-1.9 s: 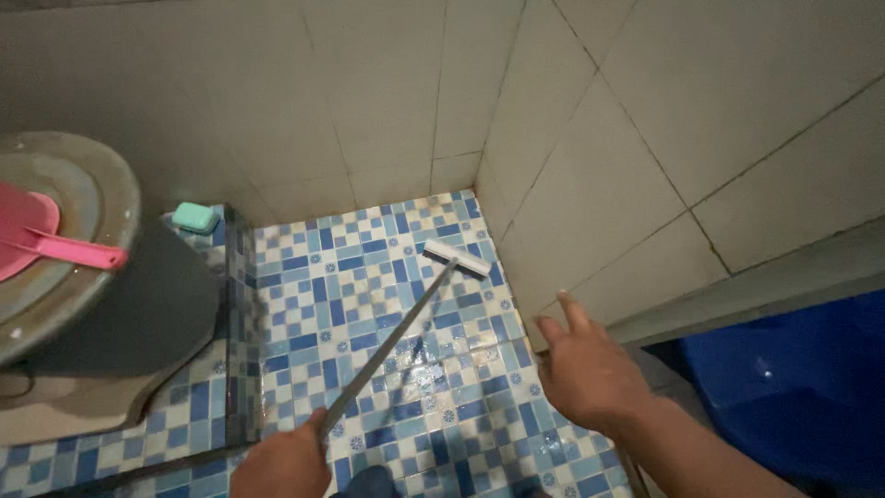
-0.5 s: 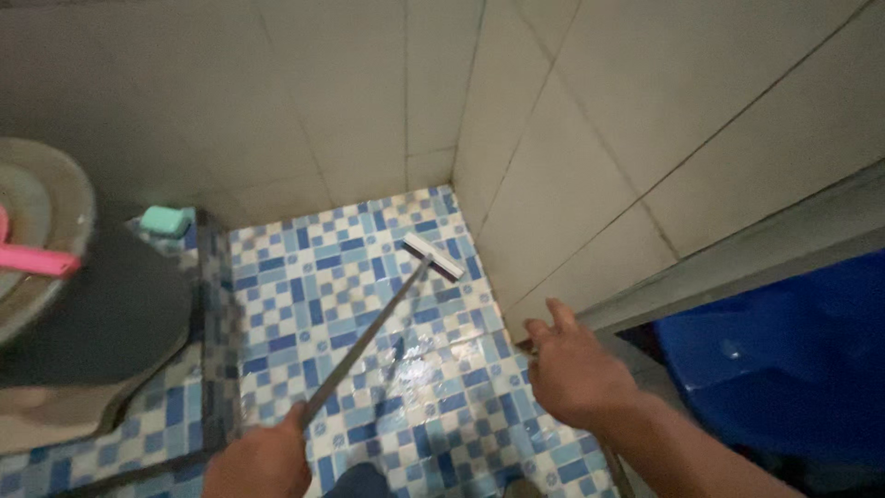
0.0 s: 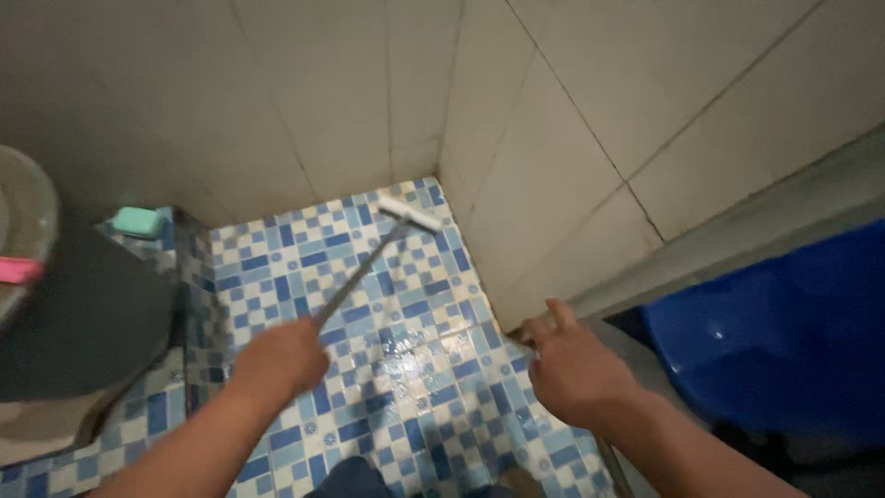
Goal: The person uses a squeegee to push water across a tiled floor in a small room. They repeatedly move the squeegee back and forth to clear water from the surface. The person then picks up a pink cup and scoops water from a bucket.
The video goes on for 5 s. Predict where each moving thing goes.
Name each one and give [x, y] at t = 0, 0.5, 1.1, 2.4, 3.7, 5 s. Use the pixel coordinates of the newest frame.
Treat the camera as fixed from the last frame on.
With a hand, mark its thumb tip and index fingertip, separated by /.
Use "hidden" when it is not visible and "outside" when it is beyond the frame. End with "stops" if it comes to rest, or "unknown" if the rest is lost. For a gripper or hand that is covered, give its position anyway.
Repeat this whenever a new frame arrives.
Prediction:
long-handled squeegee with white head: [369, 261] [336, 324] [338, 244] [540, 327] [452, 188] [533, 293]
left hand: [314, 351]/[309, 337] [260, 442]/[261, 424] [313, 321]/[303, 320] [575, 410]/[578, 377] [493, 248]/[494, 248] [591, 365]/[580, 354]
right hand: [540, 365]/[531, 330] [536, 357]/[529, 318] [547, 363]/[540, 316] [613, 383]/[621, 390] [510, 259]/[516, 250] [619, 367]/[630, 368]

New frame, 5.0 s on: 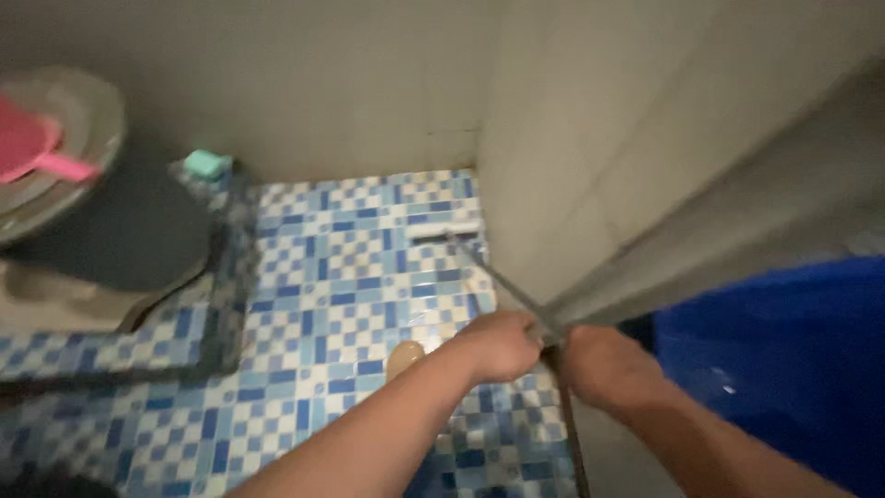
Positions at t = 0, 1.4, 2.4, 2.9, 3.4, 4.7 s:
long-handled squeegee with white head: [495, 274] [479, 311] [407, 195] [388, 226] [386, 281] [254, 347]
left hand: [532, 349]/[531, 341] [540, 385]/[553, 361] [466, 259]/[475, 244] [460, 291]/[454, 257] [492, 354]/[467, 324] [371, 350]/[372, 331]
right hand: [565, 360]/[580, 365] [581, 395]/[570, 389] [484, 254]/[482, 256] [486, 287]/[476, 275] [510, 350]/[500, 332] [389, 336]/[367, 334]

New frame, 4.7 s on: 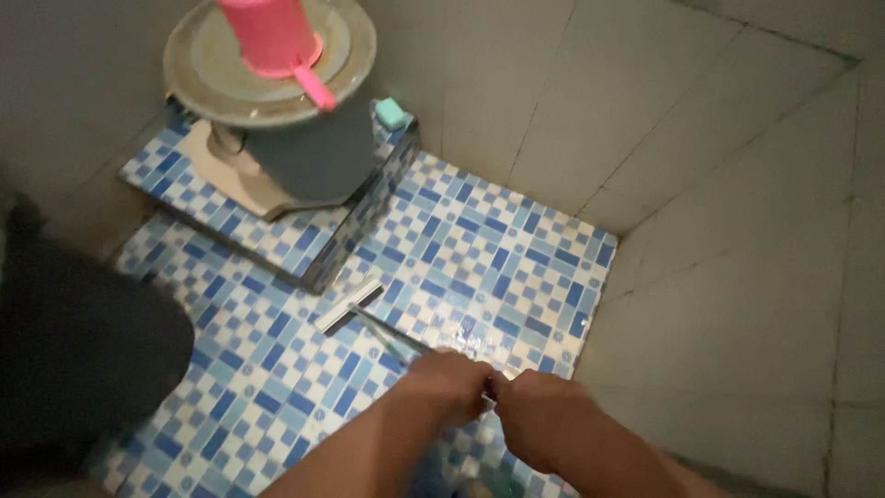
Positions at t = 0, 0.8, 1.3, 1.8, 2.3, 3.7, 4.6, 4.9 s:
long-handled squeegee with white head: [394, 333] [361, 284] [381, 217] [458, 139] [452, 137] [453, 182] [408, 221] [398, 232]
left hand: [486, 402]/[489, 380] [463, 289]/[456, 276] [478, 209]/[474, 207] [538, 140]/[539, 134] [521, 162]/[530, 156] [554, 188]/[539, 184] [503, 219]/[496, 209] [504, 226]/[491, 221]
right hand: [521, 413]/[493, 388] [466, 268]/[478, 276] [492, 186]/[501, 200] [558, 107]/[574, 122] [561, 131]/[535, 150] [567, 167]/[581, 181] [522, 177]/[530, 187] [523, 173]/[516, 185]

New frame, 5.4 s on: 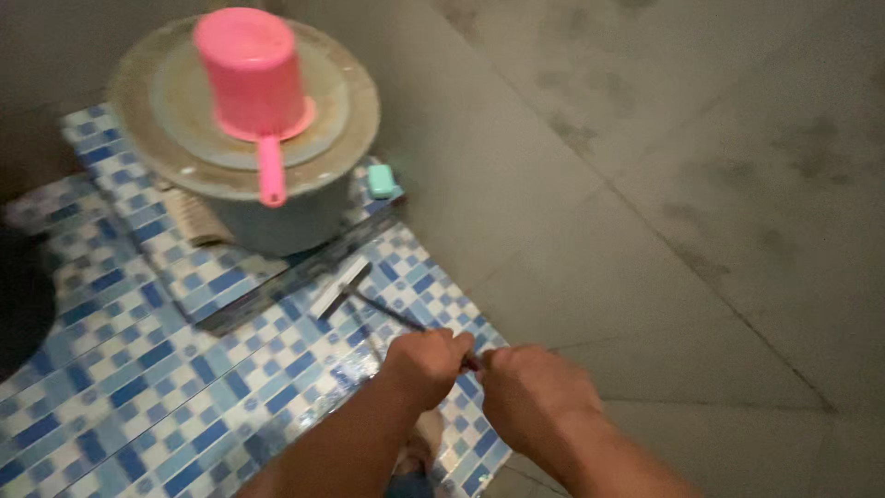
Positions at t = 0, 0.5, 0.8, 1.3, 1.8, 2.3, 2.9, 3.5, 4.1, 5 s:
long-handled squeegee with white head: [387, 311] [331, 331] [342, 331] [433, 256] [302, 321] [286, 323] [367, 303] [262, 352] [457, 242] [509, 270]
left hand: [463, 360]/[463, 354] [411, 386]/[413, 376] [438, 365]/[438, 356] [484, 310]/[497, 303] [380, 377]/[388, 362] [383, 360]/[392, 353] [429, 353]/[440, 340] [359, 386]/[362, 379] [529, 277]/[538, 270] [556, 329]/[560, 321]
right hand: [493, 382]/[500, 386] [445, 399]/[457, 407] [475, 367]/[481, 375] [527, 306]/[533, 323] [405, 394]/[427, 404] [425, 369]/[436, 374] [462, 352]/[483, 368] [387, 392]/[410, 401] [585, 273]/[589, 291] [623, 337]/[630, 357]

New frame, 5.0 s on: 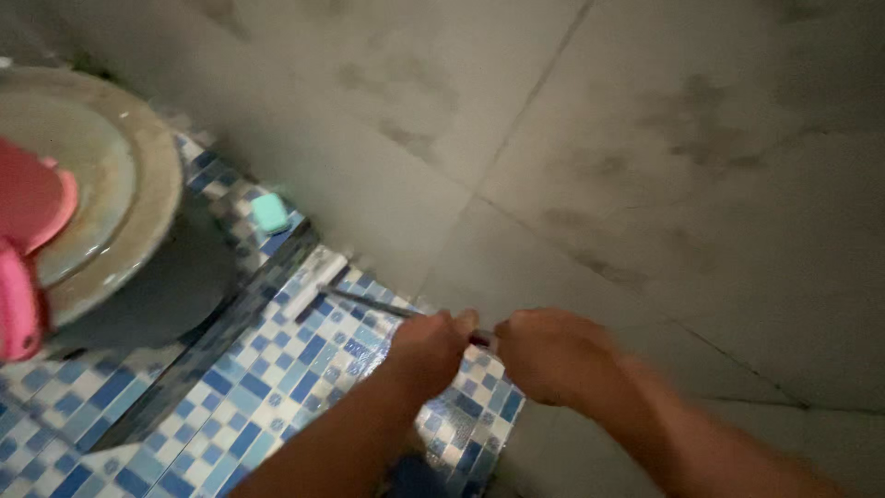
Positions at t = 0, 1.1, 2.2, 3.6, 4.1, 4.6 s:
long-handled squeegee with white head: [373, 304] [413, 340] outside [400, 484] outside outside
left hand: [455, 345]/[459, 334] [562, 420]/[530, 391] outside outside outside outside
right hand: [500, 354]/[518, 369] [558, 412]/[566, 419] outside outside outside outside

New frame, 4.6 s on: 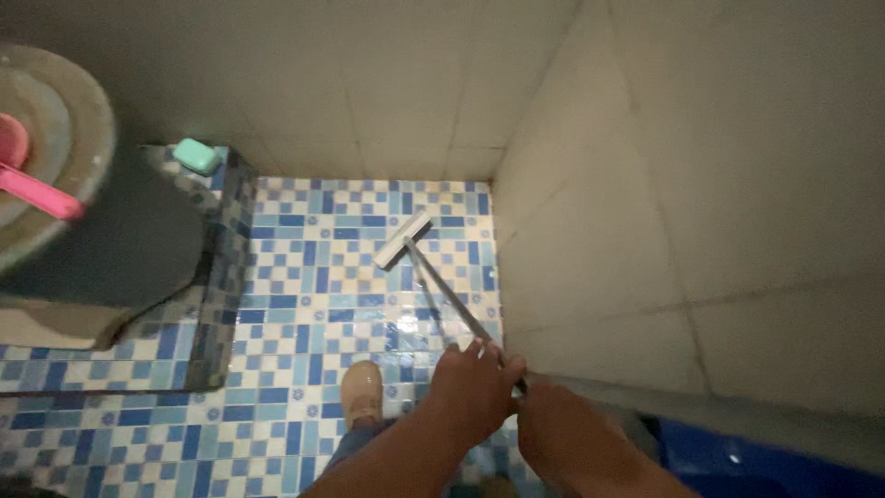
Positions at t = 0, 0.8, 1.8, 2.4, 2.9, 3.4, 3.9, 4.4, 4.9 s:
long-handled squeegee with white head: [445, 288] [380, 297] [384, 246] [377, 310] [417, 403] [368, 276] [365, 281] [361, 369] [388, 267]
left hand: [521, 411]/[515, 364] [471, 387]/[453, 343] [394, 368]/[404, 307] [432, 401]/[454, 340] outside/[481, 477] [396, 364]/[395, 314] [432, 330]/[448, 353] [321, 437]/[316, 452] [311, 352]/[318, 344]
right hand: [538, 424]/[543, 426] [488, 401]/[490, 394] [455, 333]/[465, 338] [492, 454]/[501, 444] outside [444, 364]/[452, 367] [409, 348]/[414, 383] [499, 482]/[500, 411] [538, 385]/[551, 327]

